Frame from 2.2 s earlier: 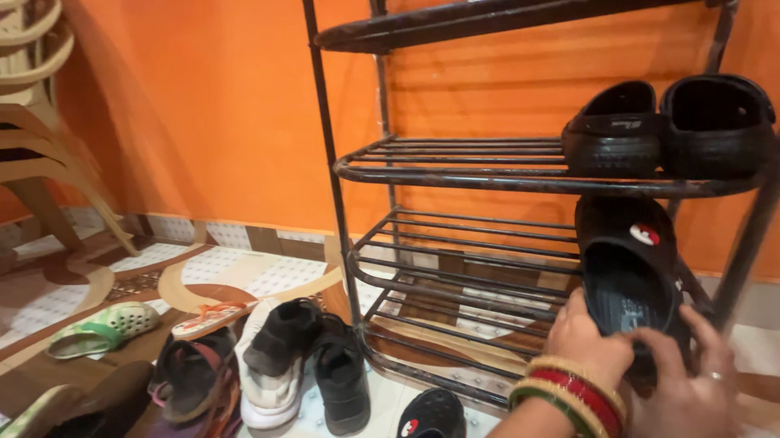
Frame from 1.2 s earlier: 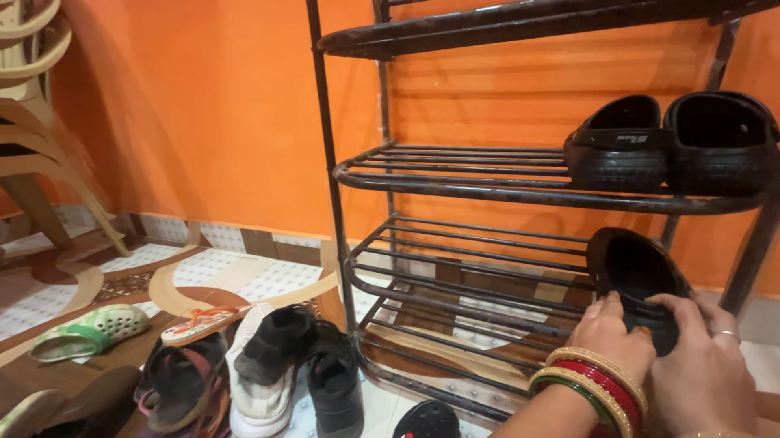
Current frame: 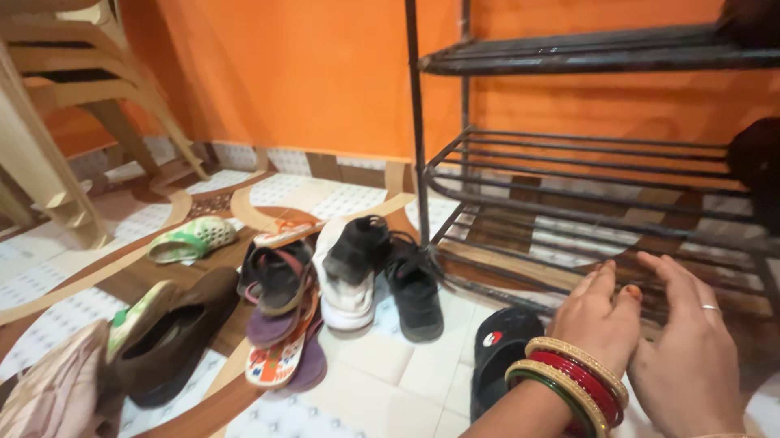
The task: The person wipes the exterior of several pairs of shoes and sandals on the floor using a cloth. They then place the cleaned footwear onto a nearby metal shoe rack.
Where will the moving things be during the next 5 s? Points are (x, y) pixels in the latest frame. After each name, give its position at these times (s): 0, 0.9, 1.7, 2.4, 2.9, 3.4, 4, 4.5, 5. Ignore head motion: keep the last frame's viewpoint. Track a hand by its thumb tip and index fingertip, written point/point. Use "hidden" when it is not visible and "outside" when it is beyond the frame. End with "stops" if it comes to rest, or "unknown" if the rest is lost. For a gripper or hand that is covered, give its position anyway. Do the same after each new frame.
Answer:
black clog with red and white charm: (758, 168) (758, 168) (758, 168) (758, 168) (758, 168) (758, 168) (758, 168) (758, 168) outside
black clog with red and white charm: (502, 359) (521, 385) (529, 351) (595, 287) (683, 226) (696, 185) (699, 179) (707, 164) (714, 158)
left hand: (630, 288)/(606, 263) (490, 387)/(455, 344) (487, 381)/(476, 326) (554, 296)/(544, 238) (655, 222)/(637, 174) (684, 166)/(653, 146) (734, 212)/(643, 149) (709, 203)/(651, 155) (741, 202)/(658, 161)
right hand: (631, 320)/(644, 256) (514, 386)/(540, 335) (531, 357)/(570, 313) (602, 351)/(655, 263) (681, 315)/(749, 210) (693, 253)/(746, 178) (697, 239)/(765, 176) (713, 230)/(737, 202) outside

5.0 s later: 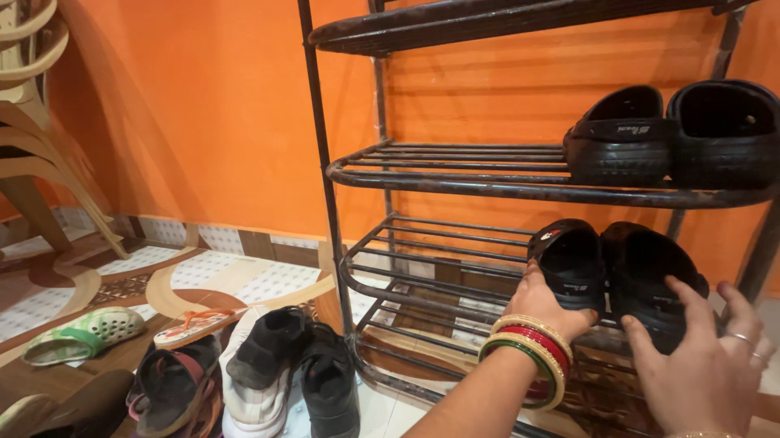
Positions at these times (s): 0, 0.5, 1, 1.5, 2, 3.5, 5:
black clog with red and white charm: (652, 277) (651, 276) (645, 274) (651, 301) stops
black clog with red and white charm: (570, 268) (571, 266) (566, 264) (564, 290) (564, 290) hidden hidden
left hand: (593, 310)/(533, 264) (581, 325)/(553, 269) (593, 321)/(544, 259) (568, 378)/(526, 321) outside/(500, 398) outside outside/(414, 387)
right hand: (636, 326)/(680, 288) (622, 324)/(666, 286) (609, 320)/(652, 272) (584, 375)/(616, 331) outside/(560, 405) outside/(500, 432) (448, 431)/(454, 406)

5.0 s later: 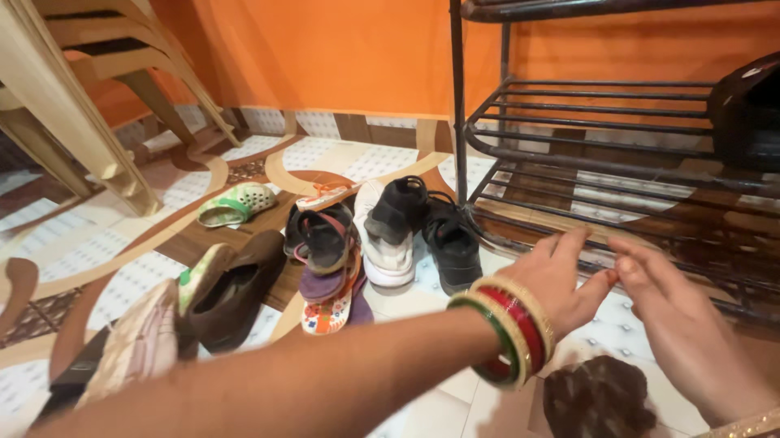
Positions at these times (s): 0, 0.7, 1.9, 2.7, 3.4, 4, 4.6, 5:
off-white knit sneaker: (136, 344) (136, 344) (136, 344) (136, 344) (136, 344) (136, 344) (113, 341) (137, 341)
left hand: (612, 272)/(578, 228) (583, 379)/(561, 340) (385, 333)/(381, 301) (258, 358)/(250, 312) (184, 400)/(175, 352) (108, 403)/(82, 358) (111, 393)/(86, 354) (77, 366)/(72, 351)
right hand: (627, 261)/(618, 248) (590, 399)/(586, 343) (417, 322)/(427, 291) (284, 329)/(289, 295) (241, 373)/(243, 328) (177, 374)/(170, 324) (186, 364)/(184, 335) (144, 343)/(173, 301)

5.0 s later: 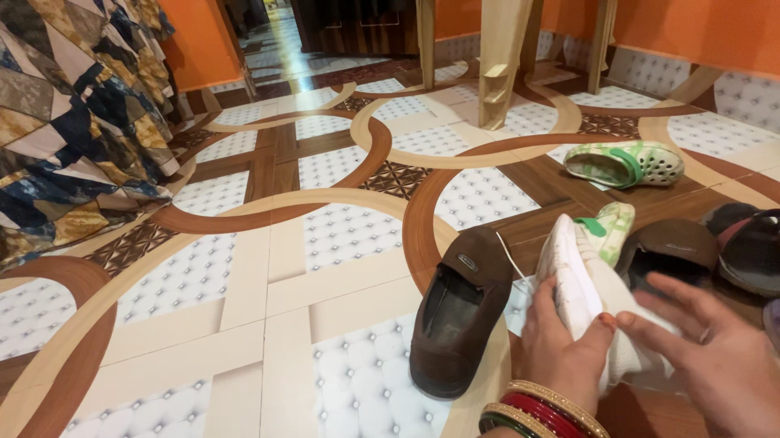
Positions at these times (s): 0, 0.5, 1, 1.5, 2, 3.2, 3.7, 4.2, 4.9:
off-white knit sneaker: (591, 304) (608, 320) (586, 298) (575, 313) stops
left hand: (608, 321)/(556, 281) (599, 355)/(564, 335) (496, 392)/(478, 327) (461, 392)/(449, 319) (456, 395)/(446, 319) (626, 364)/(603, 301) (749, 349)/(714, 291) outside outside
right hand: (625, 321)/(657, 284) (635, 352)/(643, 314) (542, 387)/(536, 333) (483, 394)/(482, 328) (473, 405)/(471, 337) (638, 352)/(647, 310) (746, 352)/(762, 306) outside outside

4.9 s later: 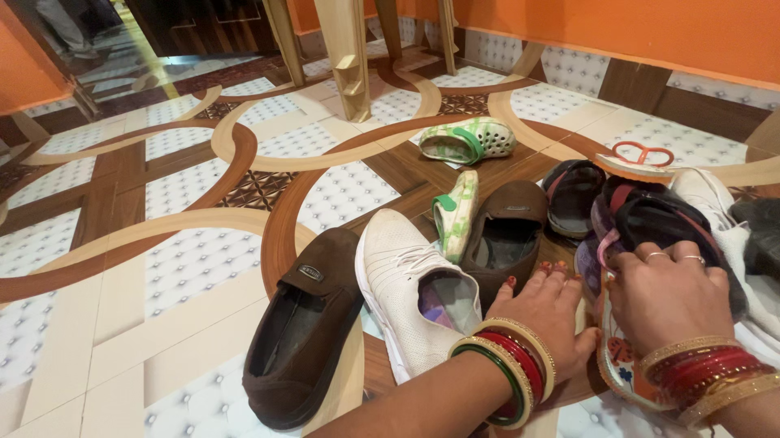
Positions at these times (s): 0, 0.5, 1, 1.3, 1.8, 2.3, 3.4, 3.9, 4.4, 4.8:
purple flip-flop with pink strap: (615, 243) (629, 240) (636, 246) (668, 264) outside outside outside outside outside outside
left hand: (597, 334)/(571, 278) (607, 325)/(578, 266) (656, 305)/(605, 229) (708, 316)/(624, 233) outside outside outside outside outside outside
right hand: (615, 285)/(619, 267) (652, 254)/(675, 259) (690, 227)/(703, 221) (721, 233)/(707, 234) outside outside outside outside outside outside

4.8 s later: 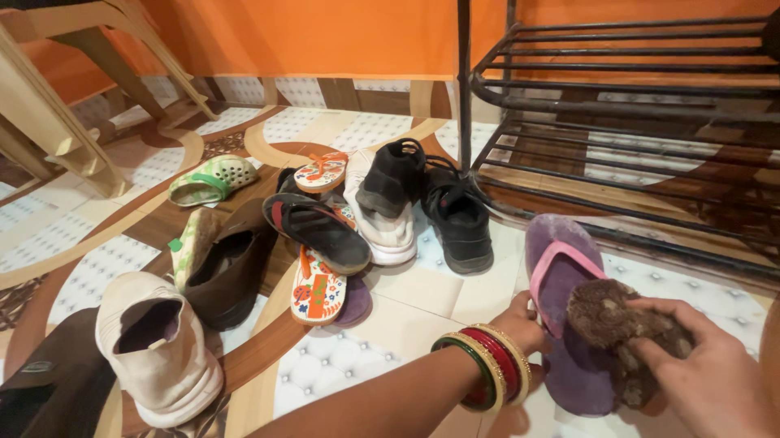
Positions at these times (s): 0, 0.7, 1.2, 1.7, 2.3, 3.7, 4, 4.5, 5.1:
purple flip-flop with pink strap: (570, 310) (574, 295) (593, 286) (578, 299) (574, 303) (572, 302) (571, 306) stops
brown cloth: (622, 331) (579, 348) (573, 353) (582, 336) (580, 340) (561, 312) (587, 388) (575, 305) (584, 376)
left hand: (553, 346)/(540, 288) (569, 307)/(562, 274) (629, 313)/(609, 277) (546, 297)/(554, 253) (538, 317)/(547, 270) (545, 319)/(547, 276) (561, 337)/(546, 279) stops
right hand: (635, 346)/(634, 315) (598, 374)/(582, 328) (595, 369)/(581, 334) (608, 360)/(590, 327) (592, 359)/(591, 330) (580, 311)/(569, 292) (611, 414)/(593, 375) (604, 310)/(590, 288) (615, 400)/(601, 368)

